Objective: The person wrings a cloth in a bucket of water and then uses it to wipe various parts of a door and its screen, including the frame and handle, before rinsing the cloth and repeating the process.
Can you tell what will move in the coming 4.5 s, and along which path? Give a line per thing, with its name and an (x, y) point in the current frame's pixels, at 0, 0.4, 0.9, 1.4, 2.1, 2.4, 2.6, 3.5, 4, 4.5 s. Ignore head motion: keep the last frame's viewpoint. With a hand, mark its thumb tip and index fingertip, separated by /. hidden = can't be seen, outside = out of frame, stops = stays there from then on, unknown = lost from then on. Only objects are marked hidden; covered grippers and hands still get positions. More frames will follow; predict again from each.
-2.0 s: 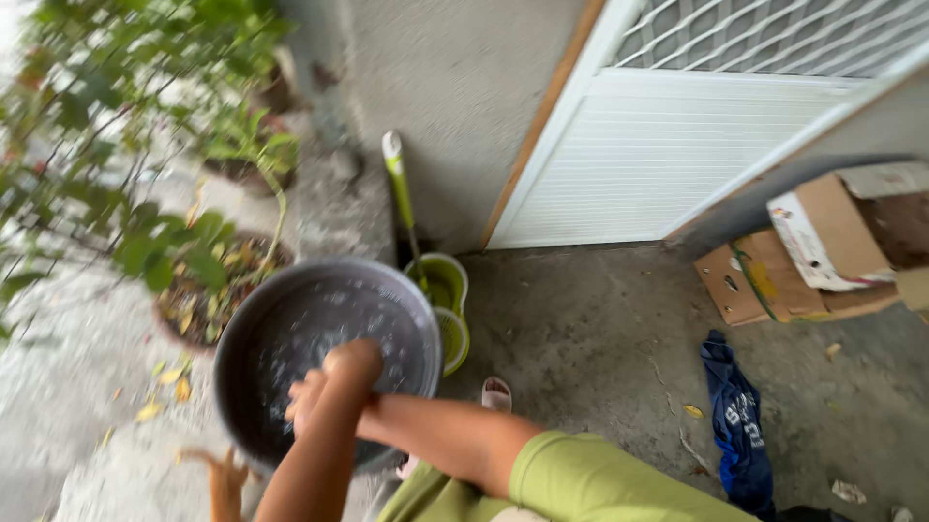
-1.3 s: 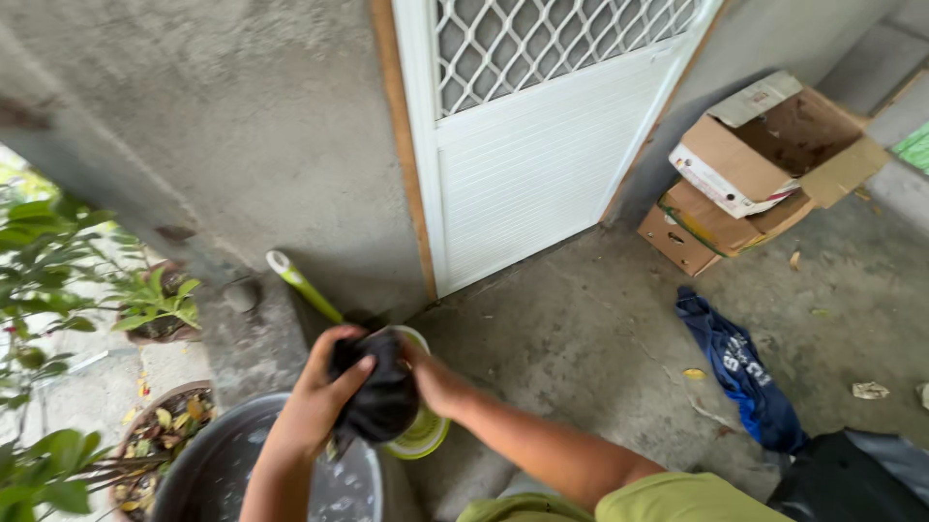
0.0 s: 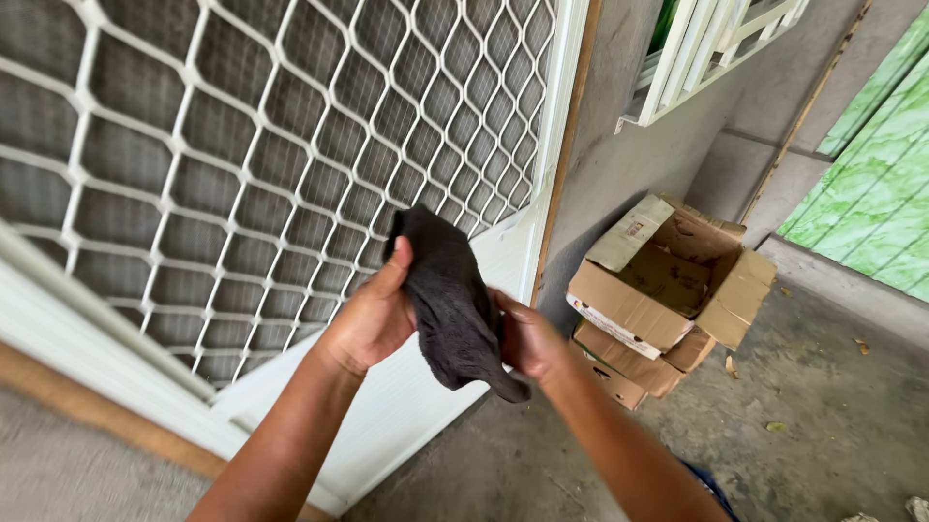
dark grey and green cloth: (453, 304) (469, 295) (452, 268) (451, 207) (288, 189) (218, 46) outside outside (122, 134) (152, 194)
left hand: (395, 240)/(455, 252) (399, 231)/(385, 231) (402, 241)/(380, 220) (364, 185)/(370, 198) (250, 104)/(257, 129) (290, 129)/(259, 46) (172, 55)/outside outside outside (136, 301)/(106, 271)
right hand: (502, 304)/(478, 289) (529, 233)/(525, 217) (496, 229)/(495, 218) (461, 127)/(449, 147) (334, 158)/(294, 211) outside/(142, 14) outside outside (46, 188)/outside unknown

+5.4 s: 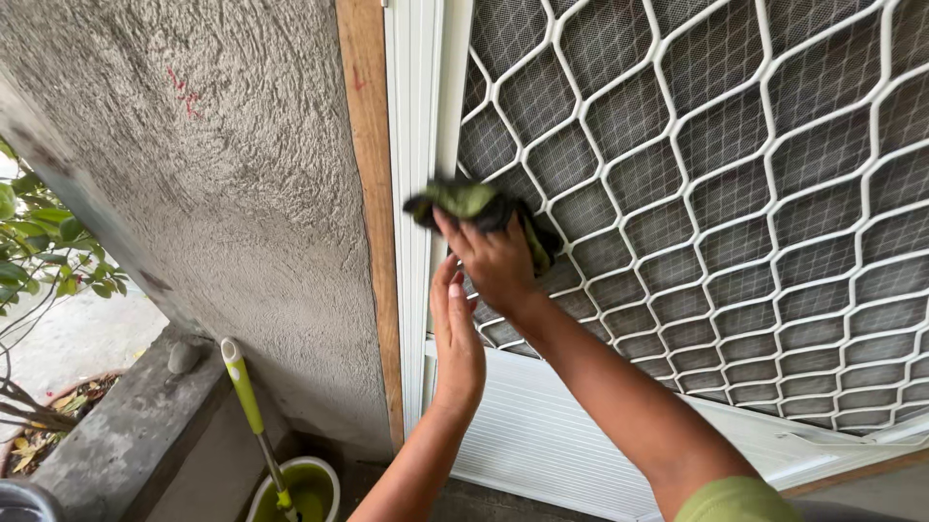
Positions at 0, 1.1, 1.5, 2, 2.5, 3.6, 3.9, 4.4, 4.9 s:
dark grey and green cloth: (479, 218) (486, 306) (467, 287) (474, 283) (474, 283) (499, 387) (513, 398) (446, 319) (464, 313)
left hand: (451, 287)/(453, 256) (461, 347)/(469, 328) (450, 352)/(460, 334) (445, 351)/(460, 336) (448, 349)/(463, 335) (494, 371)/(484, 362) (533, 433)/(529, 390) (449, 381)/(447, 366) (432, 370)/(434, 357)
right hand: (460, 246)/(443, 210) (478, 335)/(467, 310) (458, 316)/(453, 301) (473, 310)/(466, 295) (479, 307)/(472, 303) (523, 363)/(515, 367) (534, 370)/(488, 389) (442, 327)/(451, 302) (464, 310)/(470, 291)

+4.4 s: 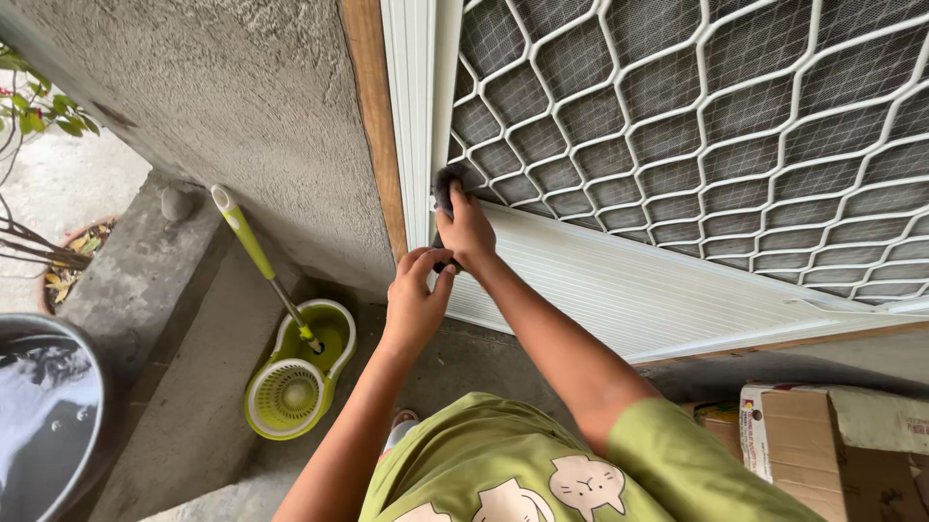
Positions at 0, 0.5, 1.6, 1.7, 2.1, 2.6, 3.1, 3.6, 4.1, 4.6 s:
dark grey and green cloth: (446, 203) (470, 198) (441, 198) (475, 204) outside (562, 180) (766, 174) (695, 277) (691, 211) (644, 190)
left hand: (451, 269)/(449, 253) (431, 256)/(434, 242) (382, 240)/(391, 232) (390, 254)/(400, 245) (469, 244)/(482, 240) (509, 253)/(522, 252) (588, 295)/(599, 295) (603, 292)/(612, 291) (587, 301)/(597, 299) (563, 286)/(573, 285)
right hand: (441, 212)/(452, 185) (470, 194)/(478, 173) (448, 181)/(465, 157) (489, 185)/(508, 161) outside (551, 204)/(539, 186) (744, 197)/(768, 177) (725, 263)/(757, 222) (642, 215)/(647, 194) (625, 214)/(632, 189)

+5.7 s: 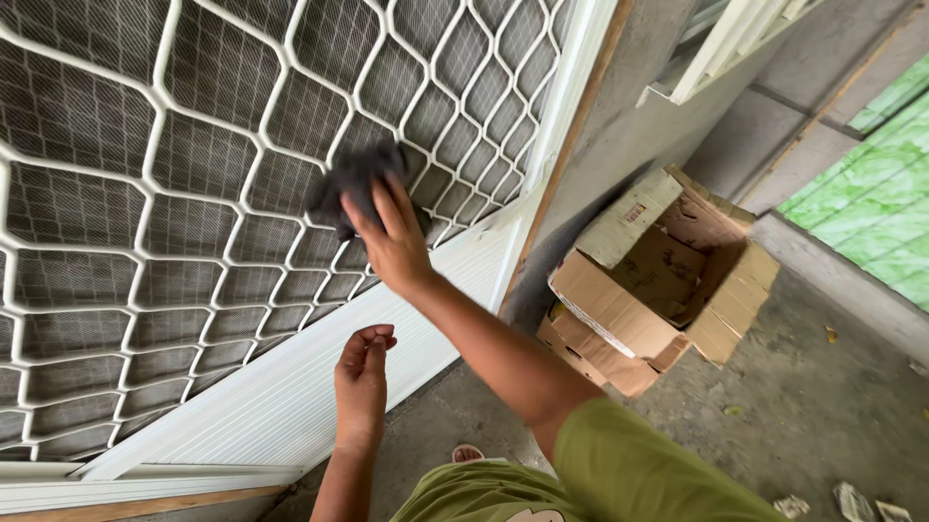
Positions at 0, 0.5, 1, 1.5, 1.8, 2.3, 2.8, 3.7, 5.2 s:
dark grey and green cloth: (366, 186) (448, 233) (433, 192) (497, 251) (486, 303) (448, 301) (438, 278) outside outside
left hand: (378, 341)/(391, 335) (392, 347)/(403, 342) (437, 295)/(447, 293) (457, 268)/(437, 244) (459, 284)/(453, 262) (411, 277)/(402, 262) (424, 231)/(426, 224) outside unknown
right hand: (359, 212)/(338, 191) (460, 246)/(453, 226) (425, 226)/(417, 209) (539, 226)/(510, 219) (532, 267)/(497, 259) (505, 282)/(503, 274) (435, 240)/(437, 220) outside unknown

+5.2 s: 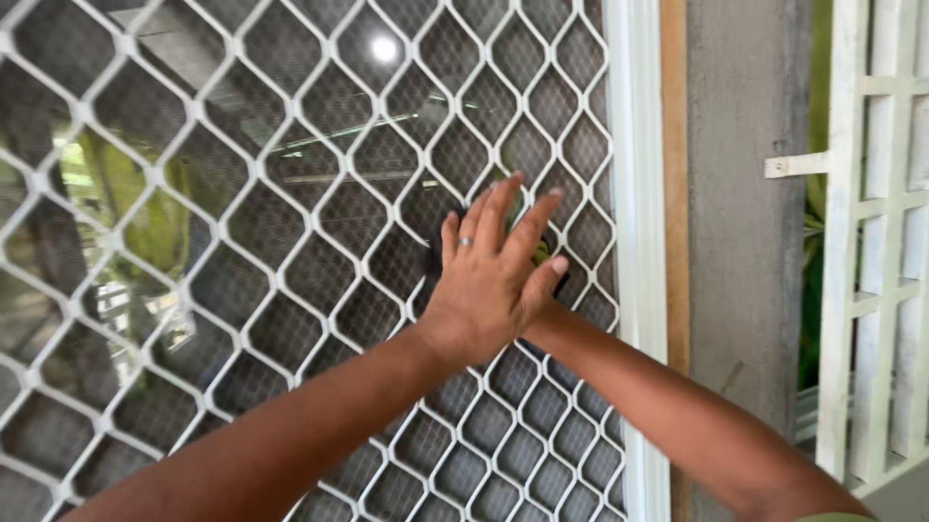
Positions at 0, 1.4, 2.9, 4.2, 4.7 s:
dark grey and green cloth: (493, 264) outside outside outside outside
left hand: (561, 265)/(552, 195) (153, 147)/(86, 55) (175, 281)/(167, 156) outside outside
right hand: (461, 230)/(463, 195) outside outside outside unknown

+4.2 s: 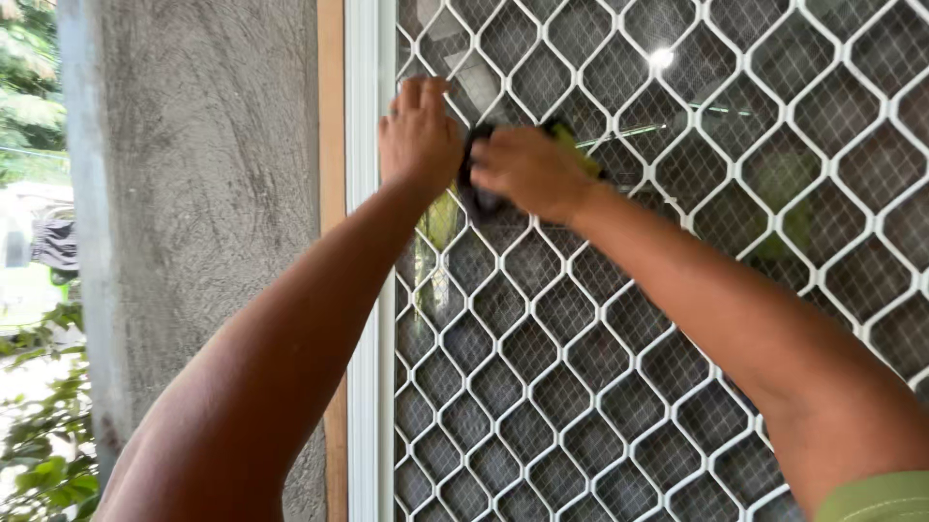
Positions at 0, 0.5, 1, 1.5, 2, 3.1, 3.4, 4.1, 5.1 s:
dark grey and green cloth: (515, 167) (490, 108) (469, 60) (591, 232) (584, 513) outside outside outside outside
left hand: (441, 124)/(436, 89) (448, 186)/(439, 136) (464, 229)/(471, 190) (471, 210)/(461, 231) (492, 444)/(491, 434) outside outside outside outside

